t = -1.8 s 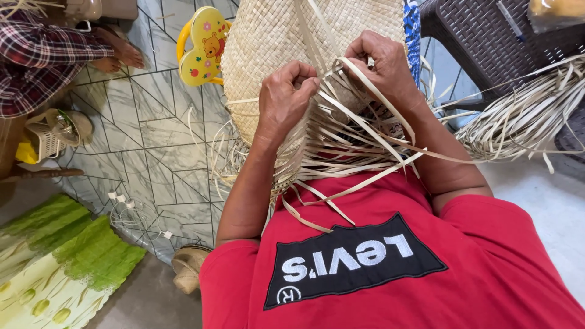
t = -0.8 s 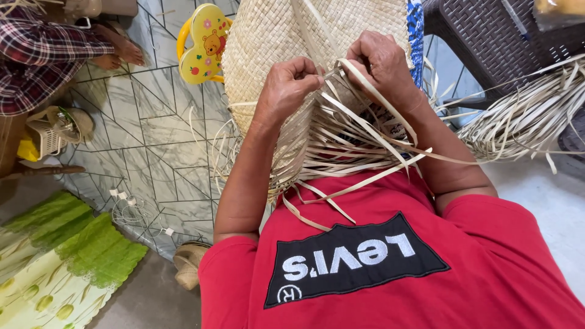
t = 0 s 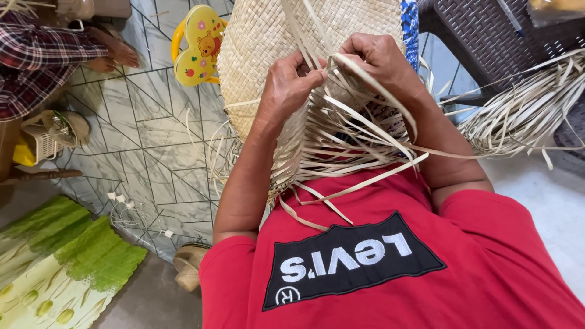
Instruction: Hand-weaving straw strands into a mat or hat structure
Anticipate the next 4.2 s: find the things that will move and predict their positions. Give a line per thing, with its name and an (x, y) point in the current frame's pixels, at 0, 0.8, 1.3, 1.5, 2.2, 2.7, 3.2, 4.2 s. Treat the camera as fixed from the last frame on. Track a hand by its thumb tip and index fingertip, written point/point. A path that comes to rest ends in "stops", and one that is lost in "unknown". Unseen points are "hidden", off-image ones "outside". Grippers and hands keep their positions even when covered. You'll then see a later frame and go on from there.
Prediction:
left hand: (324, 72)/(323, 67) (327, 65)/(329, 67) (335, 68)/(336, 70) (337, 70)/(341, 73) (340, 64)/(342, 66) (341, 66)/(339, 70) (338, 68)/(337, 66) (337, 71)/(334, 73)
right hand: (336, 58)/(346, 66) (343, 76)/(359, 74) (350, 60)/(358, 62) (335, 36)/(347, 46) unknown

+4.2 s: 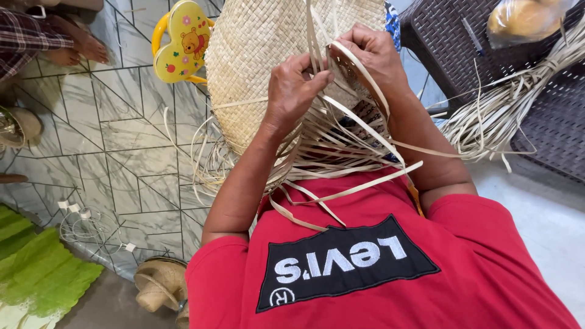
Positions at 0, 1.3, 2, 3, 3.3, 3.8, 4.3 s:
left hand: (329, 72)/(326, 74) (334, 61)/(332, 68) (335, 58)/(332, 61) (341, 66)/(331, 68) (321, 79)/(314, 76) (312, 74)/(313, 80) (311, 74)/(312, 81)
right hand: (334, 41)/(333, 54) (335, 44)/(337, 43) (343, 82)/(347, 82) (337, 64)/(343, 47) (335, 62)/(346, 45) (338, 56)/(364, 23) (329, 72)/(329, 72)

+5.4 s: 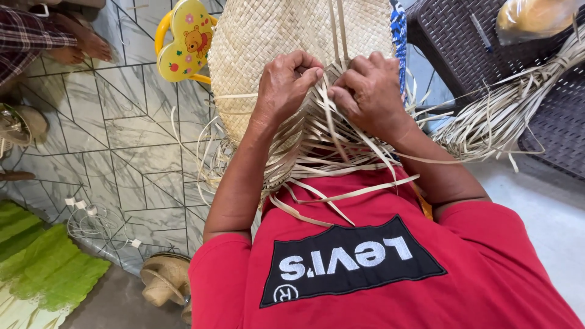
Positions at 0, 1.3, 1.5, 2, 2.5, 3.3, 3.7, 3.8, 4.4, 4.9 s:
left hand: (319, 69)/(318, 72) (324, 70)/(317, 74) (328, 68)/(323, 77) (325, 66)/(323, 73) (332, 66)/(326, 68) (325, 66)/(327, 61) (330, 60)/(324, 67) (332, 61)/(324, 68) (331, 56)/(333, 54) (337, 55)/(326, 59)
right hand: (328, 89)/(340, 90) (326, 81)/(336, 79) (332, 80)/(331, 84) (339, 77)/(353, 80) (340, 77)/(354, 87) (339, 76)/(350, 75) (350, 61)/(352, 61) (346, 56)/(348, 54) (346, 59)/(348, 58) (349, 54)/(345, 60)

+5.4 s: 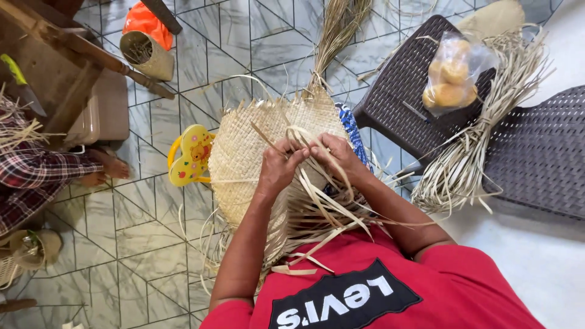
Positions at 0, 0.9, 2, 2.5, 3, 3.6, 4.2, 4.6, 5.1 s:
partly woven straw piece with loose strands: (282, 171) (279, 169) (281, 168) (287, 164) (289, 160) (290, 161) (292, 160) stops
left hand: (308, 152)/(304, 155) (184, 125)/(206, 128) (282, 149)/(279, 147) (274, 146)/(275, 146) (317, 139)/(304, 137) (317, 139)/(310, 135) (315, 149)/(313, 150) (312, 151)/(312, 150) (313, 133)/(301, 136)
right hand: (310, 150)/(314, 152) (318, 154)/(322, 161) (319, 158)/(322, 162) (321, 158)/(323, 164) (317, 160)/(321, 164) (324, 160)/(320, 161) (321, 156)/(317, 159) (320, 157)/(316, 156) (324, 161)/(319, 159)

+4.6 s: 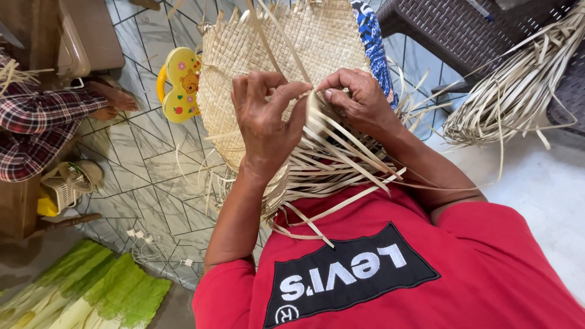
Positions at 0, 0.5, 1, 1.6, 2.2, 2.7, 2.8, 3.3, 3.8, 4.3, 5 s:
left hand: (308, 92)/(308, 91) (312, 63)/(295, 69) (301, 63)/(288, 69) (327, 84)/(321, 90) (308, 108)/(297, 106) (303, 101)/(295, 101) (302, 101)/(296, 103) (315, 100)/(316, 108) (304, 101)/(306, 111) (294, 104)/(300, 113) (300, 113)/(296, 111)
right hand: (325, 92)/(321, 91) (330, 99)/(324, 96) (332, 100)/(324, 92) (330, 95)/(328, 98) (331, 89)/(326, 89) (331, 89)/(327, 90) (333, 90)/(327, 89) (342, 88)/(334, 88) (327, 91)/(323, 93) (324, 89)/(327, 94) (336, 81)/(323, 90)

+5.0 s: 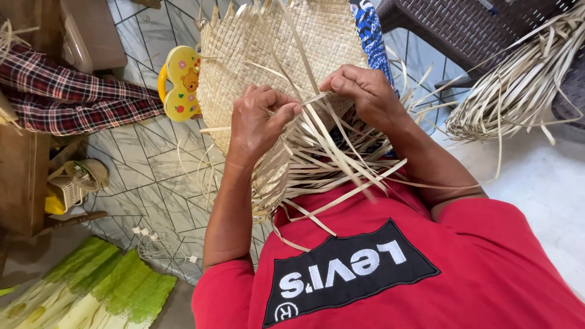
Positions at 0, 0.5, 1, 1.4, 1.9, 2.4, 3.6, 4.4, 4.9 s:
left hand: (298, 109)/(294, 108) (313, 100)/(304, 102) (314, 92)/(314, 92) (314, 88)/(315, 93) (313, 89)/(317, 94) (313, 86)/(319, 89) (311, 85)/(311, 89) (287, 110)/(290, 109) (290, 107)/(292, 105)
right hand: (334, 76)/(321, 86) (321, 90)/(317, 91) (329, 91)/(325, 78) (320, 109)/(335, 105) (325, 100)/(333, 103) (323, 100)/(335, 104) (330, 49)/(320, 45) (309, 87)/(317, 92) (300, 96)/(298, 92)

